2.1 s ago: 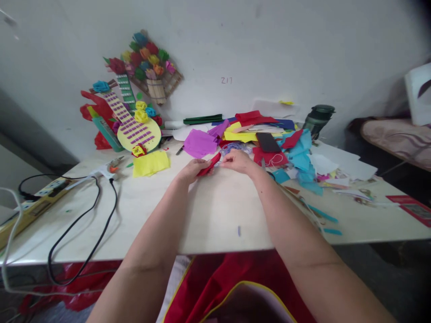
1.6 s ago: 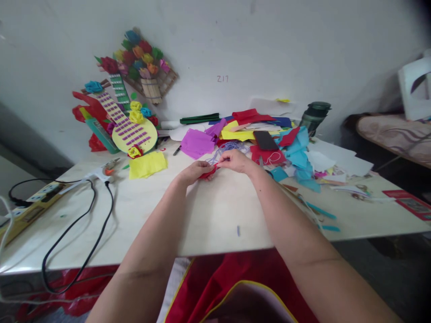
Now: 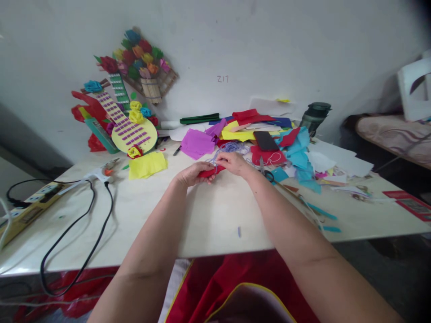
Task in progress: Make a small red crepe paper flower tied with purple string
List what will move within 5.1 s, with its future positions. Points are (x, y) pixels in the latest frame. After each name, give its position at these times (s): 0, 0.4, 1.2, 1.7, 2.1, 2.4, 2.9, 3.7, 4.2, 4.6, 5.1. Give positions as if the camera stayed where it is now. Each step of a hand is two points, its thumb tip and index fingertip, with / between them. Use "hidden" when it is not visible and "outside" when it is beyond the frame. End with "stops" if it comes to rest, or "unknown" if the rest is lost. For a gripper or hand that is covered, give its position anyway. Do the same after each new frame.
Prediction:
folded red crepe paper: (211, 171) (219, 174) (214, 158) (212, 161) (211, 162) (212, 162) (213, 154) (211, 161) (223, 175) (214, 156) (213, 162)
left hand: (214, 168)/(216, 170) (217, 176)/(218, 175) (211, 161)/(210, 161) (211, 160)/(212, 162) (211, 163)/(210, 163) (214, 162)/(212, 163) (213, 159)/(208, 159) (209, 165)/(210, 163) (219, 177)/(219, 175) (210, 158)/(214, 159) (213, 157)/(215, 159)

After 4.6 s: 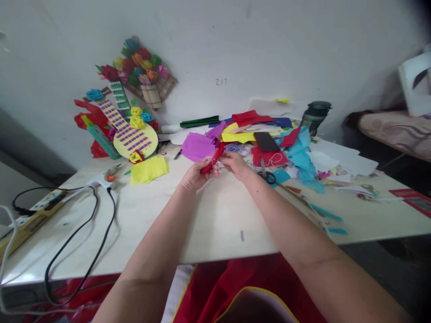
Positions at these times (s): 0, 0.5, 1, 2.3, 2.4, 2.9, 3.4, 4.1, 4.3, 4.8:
folded red crepe paper: (214, 159) (214, 164) (214, 167) (214, 169) stops
purple string: (218, 163) (218, 163) (216, 163) (215, 167) stops
left hand: (211, 161)/(215, 162) (214, 160)/(216, 161) (210, 162)/(213, 165) (210, 171)/(214, 170) (208, 170)/(212, 169) (208, 172)/(213, 170) (210, 172)/(213, 172) (204, 167)/(209, 162) (204, 161)/(208, 157) (208, 164)/(207, 156)
right hand: (218, 159)/(218, 159) (216, 157)/(219, 163) (215, 162)/(220, 165) (215, 166)/(217, 169) stops

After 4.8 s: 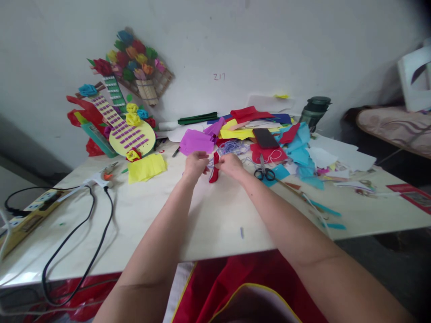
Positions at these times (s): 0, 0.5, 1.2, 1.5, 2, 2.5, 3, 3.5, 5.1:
folded red crepe paper: (215, 168) (215, 168) (215, 169) (213, 169) (212, 165) (210, 158) (205, 159) (207, 157) (211, 158)
left hand: (206, 162)/(205, 153) (210, 169)/(213, 161) (208, 168)/(209, 169) (208, 165)/(202, 166) (211, 161)/(209, 161) (207, 155)/(204, 159) (206, 156)/(201, 159) (206, 156)/(199, 160) (207, 154)/(202, 159)
right hand: (216, 165)/(217, 167) (217, 165)/(217, 167) (214, 166)/(219, 168) (213, 165)/(219, 167) (212, 162)/(217, 165) (211, 159)/(212, 165) (210, 157)/(210, 162) stops

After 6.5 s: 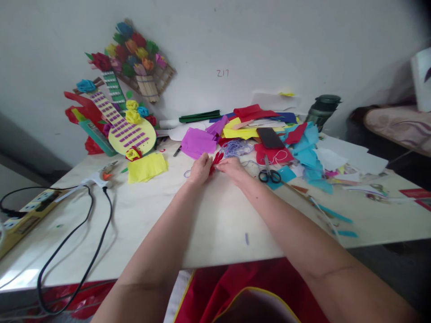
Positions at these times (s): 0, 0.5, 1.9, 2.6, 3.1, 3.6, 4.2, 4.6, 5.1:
folded red crepe paper: (215, 162) (214, 169) (211, 169) (216, 171) (215, 174) (210, 174) (209, 178) (212, 173) (212, 164)
left hand: (212, 159)/(208, 164) (213, 159)/(208, 165) (204, 156)/(200, 162) (219, 158)/(215, 167) (216, 156)/(213, 164) (215, 156)/(212, 160) (214, 152)/(212, 162) (210, 153)/(213, 162) (209, 153)/(208, 158)

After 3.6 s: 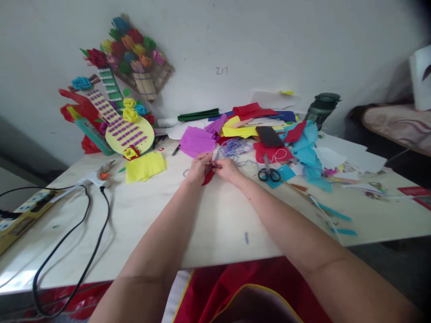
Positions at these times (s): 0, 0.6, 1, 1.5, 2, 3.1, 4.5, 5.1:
folded red crepe paper: (209, 173) (209, 177) (211, 172) (211, 163) (210, 160) (210, 159) (212, 160) (214, 162)
left hand: (214, 154)/(211, 159) (213, 151)/(211, 161) (209, 152)/(212, 161) (208, 152)/(207, 157) (207, 152)/(208, 153) (204, 157)/(213, 159) (213, 163)/(214, 161) (216, 162)/(218, 161)
right hand: (213, 170)/(210, 170) (210, 171)/(212, 173) (212, 165)/(216, 167) (214, 160)/(219, 163) (215, 157)/(220, 160) (216, 159)/(219, 164) (215, 162)/(218, 165) (219, 152)/(222, 157)

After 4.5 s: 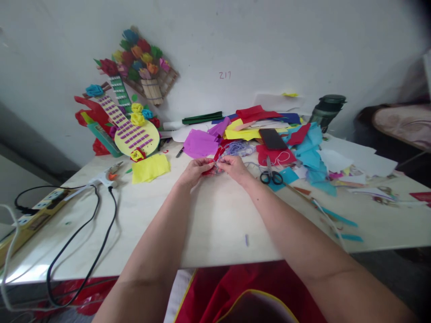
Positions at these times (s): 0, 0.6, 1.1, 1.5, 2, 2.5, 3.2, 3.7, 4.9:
purple string: (218, 167) (221, 165) (222, 165) (221, 165) (223, 165) (221, 165) (220, 165) (220, 163) (225, 159)
right hand: (217, 164)/(220, 168) (220, 155)/(223, 160) (221, 158)/(224, 158) (220, 157)/(224, 158) (224, 157)/(225, 156) (224, 160)/(226, 159) (220, 160)/(222, 160) (229, 152)/(230, 155) (237, 143)/(236, 158)

